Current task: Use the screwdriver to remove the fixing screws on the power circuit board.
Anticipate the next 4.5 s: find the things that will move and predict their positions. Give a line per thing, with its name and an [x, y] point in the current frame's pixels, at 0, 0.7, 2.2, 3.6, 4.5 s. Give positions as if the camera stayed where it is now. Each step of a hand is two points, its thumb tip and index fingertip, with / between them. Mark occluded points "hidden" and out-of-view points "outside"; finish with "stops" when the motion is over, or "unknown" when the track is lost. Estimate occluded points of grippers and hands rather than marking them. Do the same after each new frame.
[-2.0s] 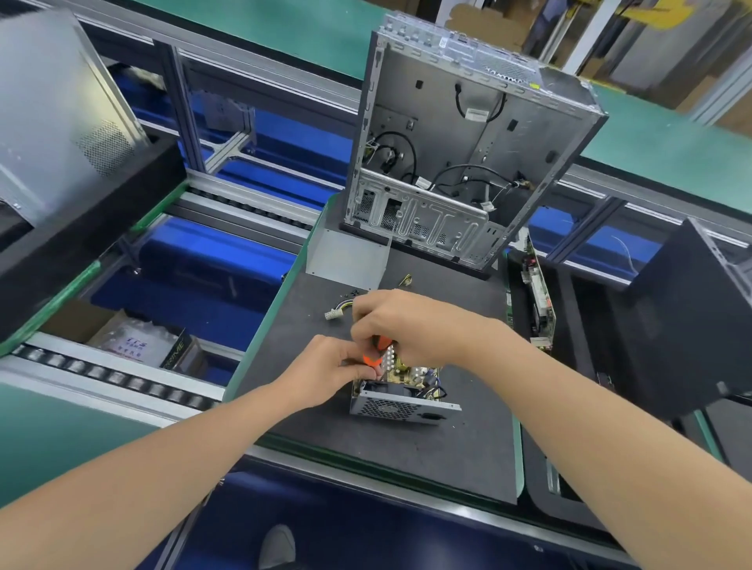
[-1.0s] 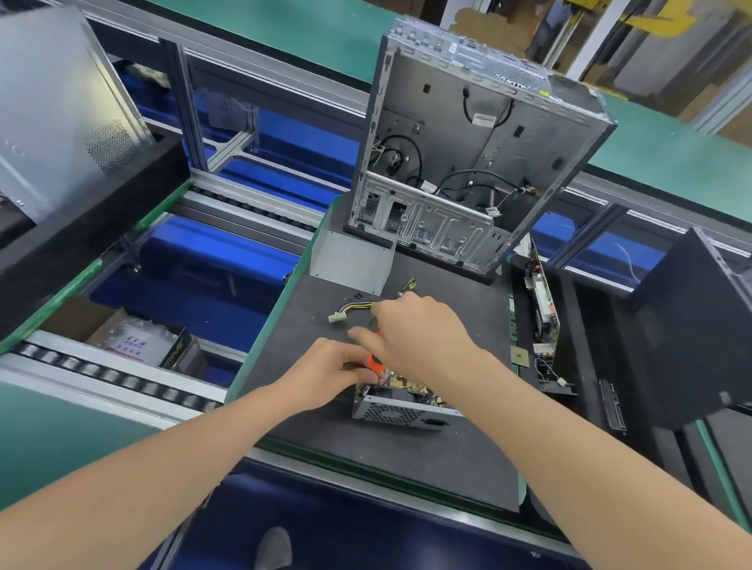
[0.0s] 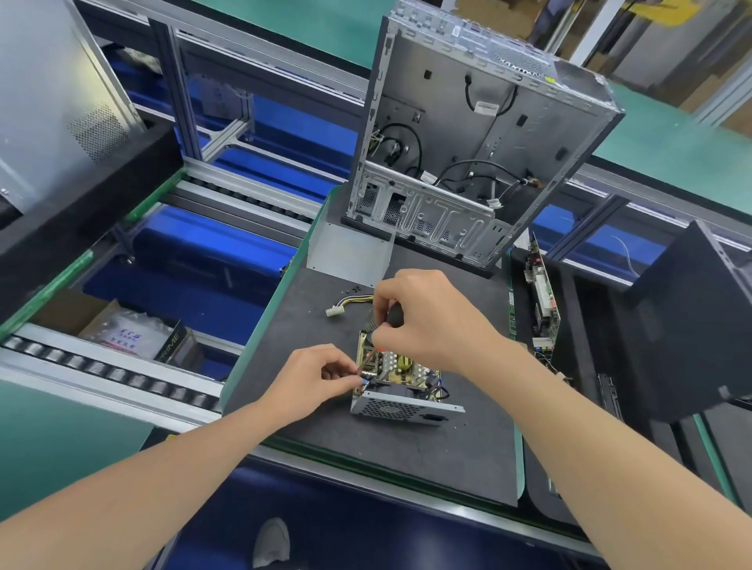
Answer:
orange and black screwdriver: [392, 320] [421, 298] [565, 362] [525, 313] [495, 302]
open power supply unit with circuit board and cables: [402, 382] [402, 382] [394, 377] [389, 375] [384, 380]
left hand: [360, 384]/[357, 378] [343, 283]/[346, 280] [453, 346]/[484, 330] [435, 332]/[426, 322] [426, 335]/[439, 324]
right hand: [382, 329]/[381, 327] [418, 294]/[421, 292] [572, 347]/[575, 349] [519, 301]/[529, 300] [489, 298]/[497, 292]

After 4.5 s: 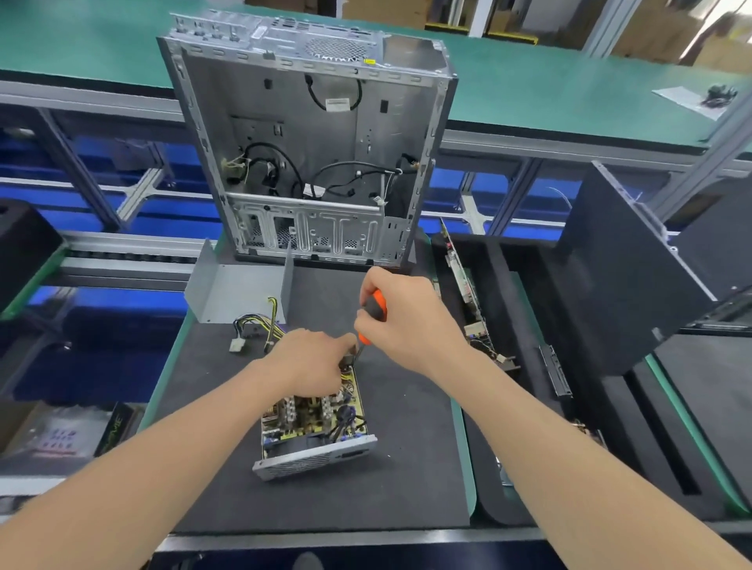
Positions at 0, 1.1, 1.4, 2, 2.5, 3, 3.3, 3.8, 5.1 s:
orange and black screwdriver: [371, 320] [358, 316] [357, 316] [353, 311] [356, 314] [354, 311] [355, 314] [354, 311] hidden
left hand: [331, 365]/[349, 346] [333, 358]/[354, 353] [334, 358]/[356, 353] [333, 355]/[348, 357] [334, 356]/[354, 354] [333, 355]/[350, 355] [333, 356]/[351, 364] [354, 349]/[358, 353] [354, 343]/[342, 351]
right hand: [365, 316]/[369, 308] [353, 317]/[352, 307] [360, 331]/[347, 318] [349, 326]/[346, 314] [350, 323]/[348, 310] [349, 320]/[345, 307] [350, 323]/[346, 311] [356, 328]/[349, 319] [333, 286]/[353, 292]

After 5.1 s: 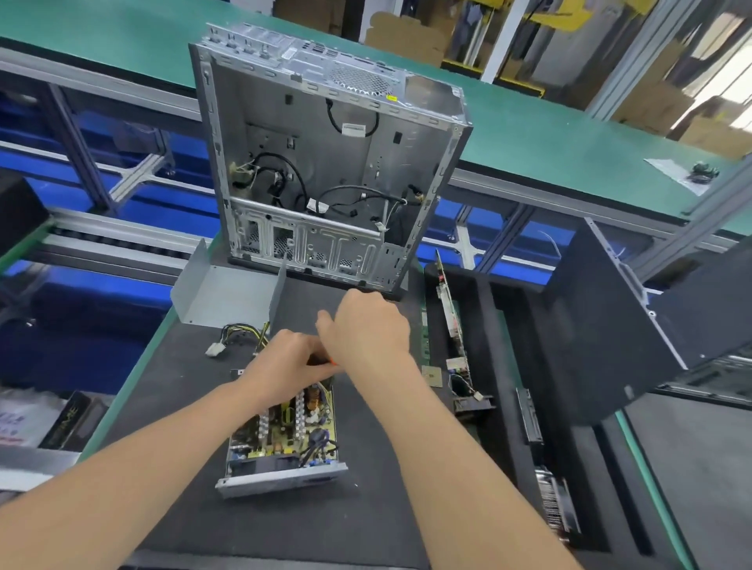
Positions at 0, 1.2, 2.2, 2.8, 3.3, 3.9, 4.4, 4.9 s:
orange and black screwdriver: hidden [346, 344] [350, 362] [355, 356] [347, 372] [351, 358] [349, 362] [332, 374]
left hand: [338, 365]/[326, 373] [345, 369]/[336, 370] [356, 383]/[349, 385] [355, 386]/[349, 385] [356, 385]/[343, 389] [357, 385]/[346, 387] [354, 381]/[344, 382] [355, 379]/[336, 388]
right hand: [326, 306]/[344, 315] [361, 357]/[346, 350] [355, 370]/[342, 348] [352, 365]/[357, 355] [327, 323]/[368, 343] [330, 353]/[353, 329] [347, 358]/[353, 350] [318, 327]/[353, 341]

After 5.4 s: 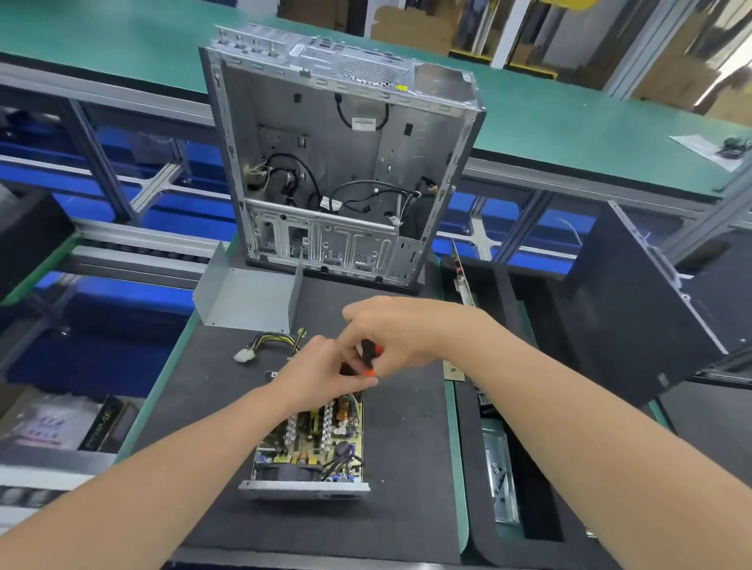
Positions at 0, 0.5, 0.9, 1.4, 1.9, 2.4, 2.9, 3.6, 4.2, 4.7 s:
orange and black screwdriver: [369, 358] [367, 355] [367, 350] [371, 362] [370, 370] [382, 372] [414, 354] [430, 335] [353, 312] [357, 322]
left hand: [374, 377]/[361, 380] [375, 376]/[359, 380] [376, 377]/[356, 377] [377, 381]/[364, 380] [381, 380]/[376, 382] [355, 386]/[379, 383] [381, 400]/[384, 382] [390, 363]/[383, 366] [242, 360]/[237, 355] [244, 356]/[241, 346]
right hand: [377, 367]/[367, 366] [361, 346]/[366, 340] [353, 360]/[363, 341] [380, 366]/[373, 363] [363, 344]/[371, 334] [370, 352]/[376, 345] [404, 336]/[413, 329] [424, 316]/[432, 310] [349, 294]/[356, 286] [358, 304]/[363, 298]

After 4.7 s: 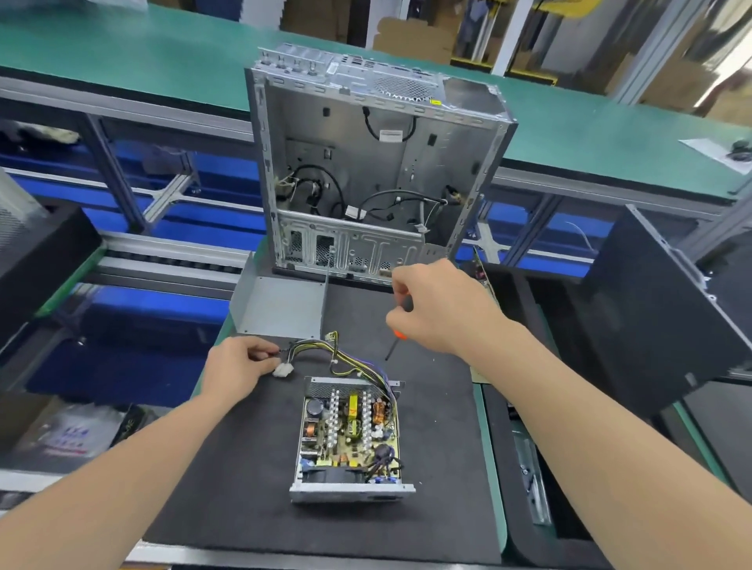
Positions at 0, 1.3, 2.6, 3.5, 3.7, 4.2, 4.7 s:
orange and black screwdriver: [401, 328] [449, 444] [434, 438] [433, 439] [432, 443] [433, 441] hidden
open power supply unit with circuit board and cables: [350, 438] [361, 445] stops
left hand: [279, 363]/[275, 353] [407, 459]/[405, 464] [381, 463]/[396, 480] [387, 456]/[424, 453] [384, 456]/[417, 459] [383, 455]/[415, 462] [388, 455]/[386, 460]
right hand: [401, 311]/[405, 305] [440, 411]/[448, 409] [427, 419]/[432, 417] [427, 424]/[430, 421] [426, 428]/[432, 424] [428, 423]/[428, 419] [418, 442]/[414, 434]

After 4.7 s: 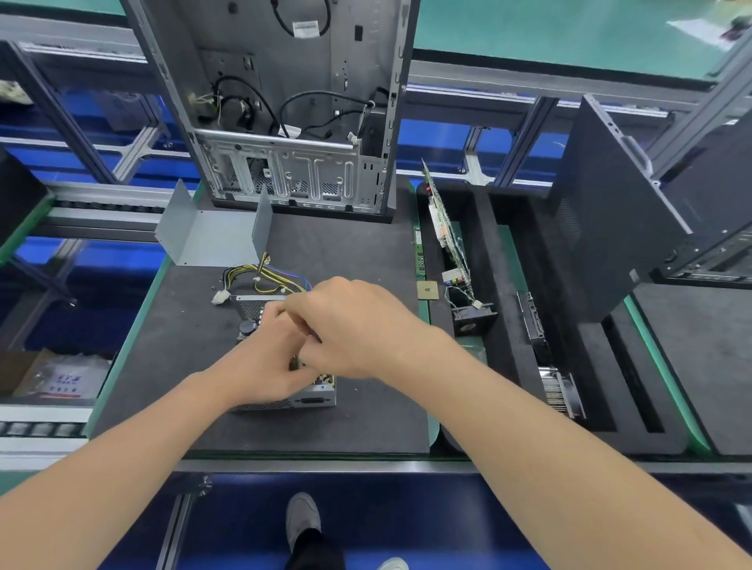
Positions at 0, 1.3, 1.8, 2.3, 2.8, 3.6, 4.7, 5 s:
orange and black screwdriver: hidden [317, 332] [307, 311] [323, 327] [317, 332] [320, 332] [317, 338] [314, 350]
left hand: [309, 359]/[309, 364] [335, 351]/[336, 361] [332, 351]/[336, 365] [337, 356]/[337, 362] stops
right hand: [320, 338]/[312, 329] [329, 339]/[306, 325] [298, 319]/[320, 315] [309, 346]/[321, 319] [325, 331]/[318, 327] [335, 343]/[327, 333] [308, 351]/[308, 335] [306, 316]/[330, 318]

